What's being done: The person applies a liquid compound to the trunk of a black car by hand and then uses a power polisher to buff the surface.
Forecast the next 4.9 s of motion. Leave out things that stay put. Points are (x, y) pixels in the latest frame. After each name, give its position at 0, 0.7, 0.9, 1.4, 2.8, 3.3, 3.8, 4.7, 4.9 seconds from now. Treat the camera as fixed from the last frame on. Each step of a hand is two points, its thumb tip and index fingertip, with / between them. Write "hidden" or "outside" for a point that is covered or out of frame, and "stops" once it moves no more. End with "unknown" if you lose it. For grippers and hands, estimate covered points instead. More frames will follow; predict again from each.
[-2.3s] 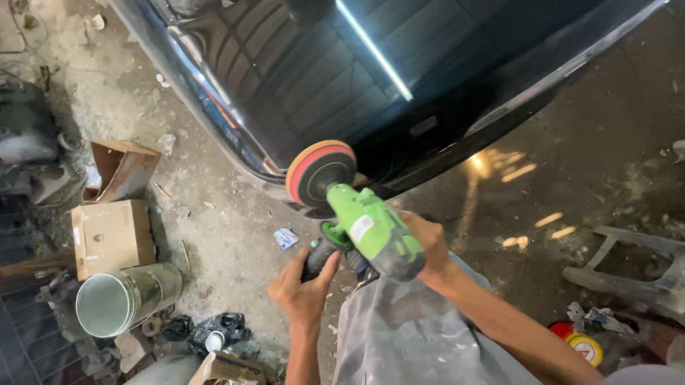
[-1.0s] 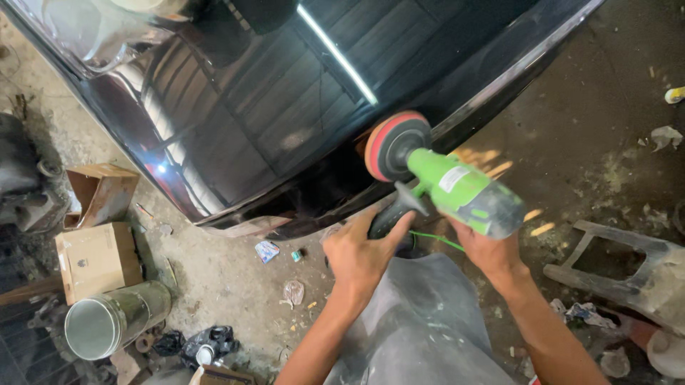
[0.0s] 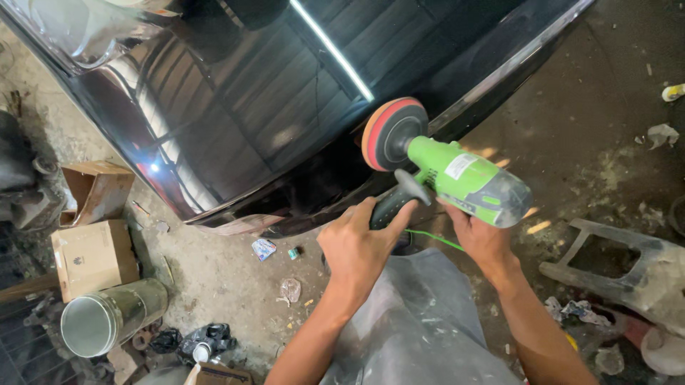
green power polisher: (439, 169) (398, 207) (360, 227) (402, 209) (418, 206) (452, 187) (419, 203) (359, 233) (399, 221)
left hand: (410, 204)/(376, 199) (368, 248)/(337, 243) (334, 274)/(306, 270) (371, 252)/(342, 247) (397, 242)/(366, 237) (420, 224)/(389, 219) (393, 242)/(366, 235) (324, 275)/(298, 265) (361, 260)/(333, 249)
right hand: (441, 197)/(451, 175) (409, 237)/(411, 226) (389, 256)/(388, 245) (408, 242)/(413, 229) (427, 234)/(428, 224) (448, 216)/(455, 199) (429, 232)/(429, 219) (379, 265)/(382, 251) (407, 254)/(407, 239)

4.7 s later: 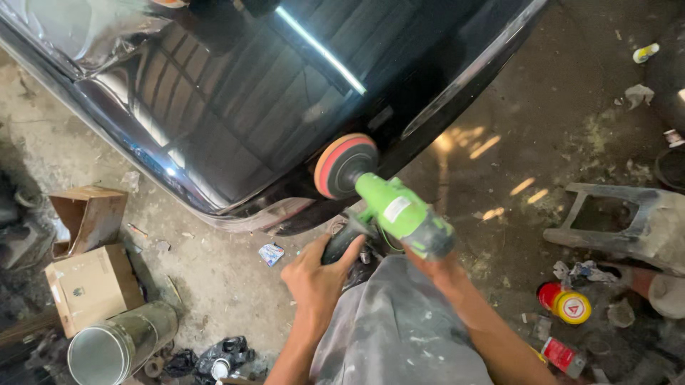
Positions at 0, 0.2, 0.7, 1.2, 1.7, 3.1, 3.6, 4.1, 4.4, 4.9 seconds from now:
green power polisher: (381, 199) (420, 180) (478, 125) (448, 150) (438, 158) (422, 167) (425, 159) (483, 105) (412, 156) (410, 145)
left hand: (357, 239)/(329, 233) (393, 217)/(363, 212) (463, 163)/(431, 168) (446, 182)/(417, 188) (420, 199)/(389, 203) (413, 208)/(385, 212) (421, 197)/(392, 207) (461, 152)/(423, 169) (398, 206)/(367, 214) (397, 198)/(370, 211)
right hand: (401, 232)/(403, 217) (427, 217)/(425, 201) (480, 154)/(487, 125) (475, 176)/(476, 152) (458, 191)/(458, 176) (451, 195)/(455, 171) (454, 192)/(457, 161) (493, 137)/(492, 127) (451, 190)/(449, 166) (457, 174)/(455, 156)

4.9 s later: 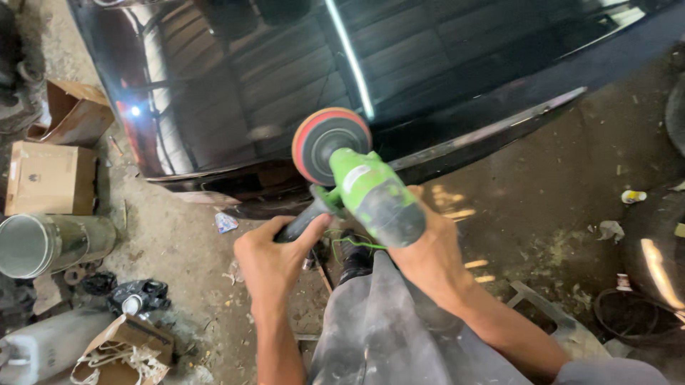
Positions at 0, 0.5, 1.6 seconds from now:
green power polisher: (355, 176) (469, 151) (320, 217)
left hand: (324, 218)/(299, 218) (429, 186)/(391, 185) (306, 255)/(281, 251)
right hand: (383, 220)/(387, 203) (463, 191)/(469, 180) (346, 247)/(355, 227)

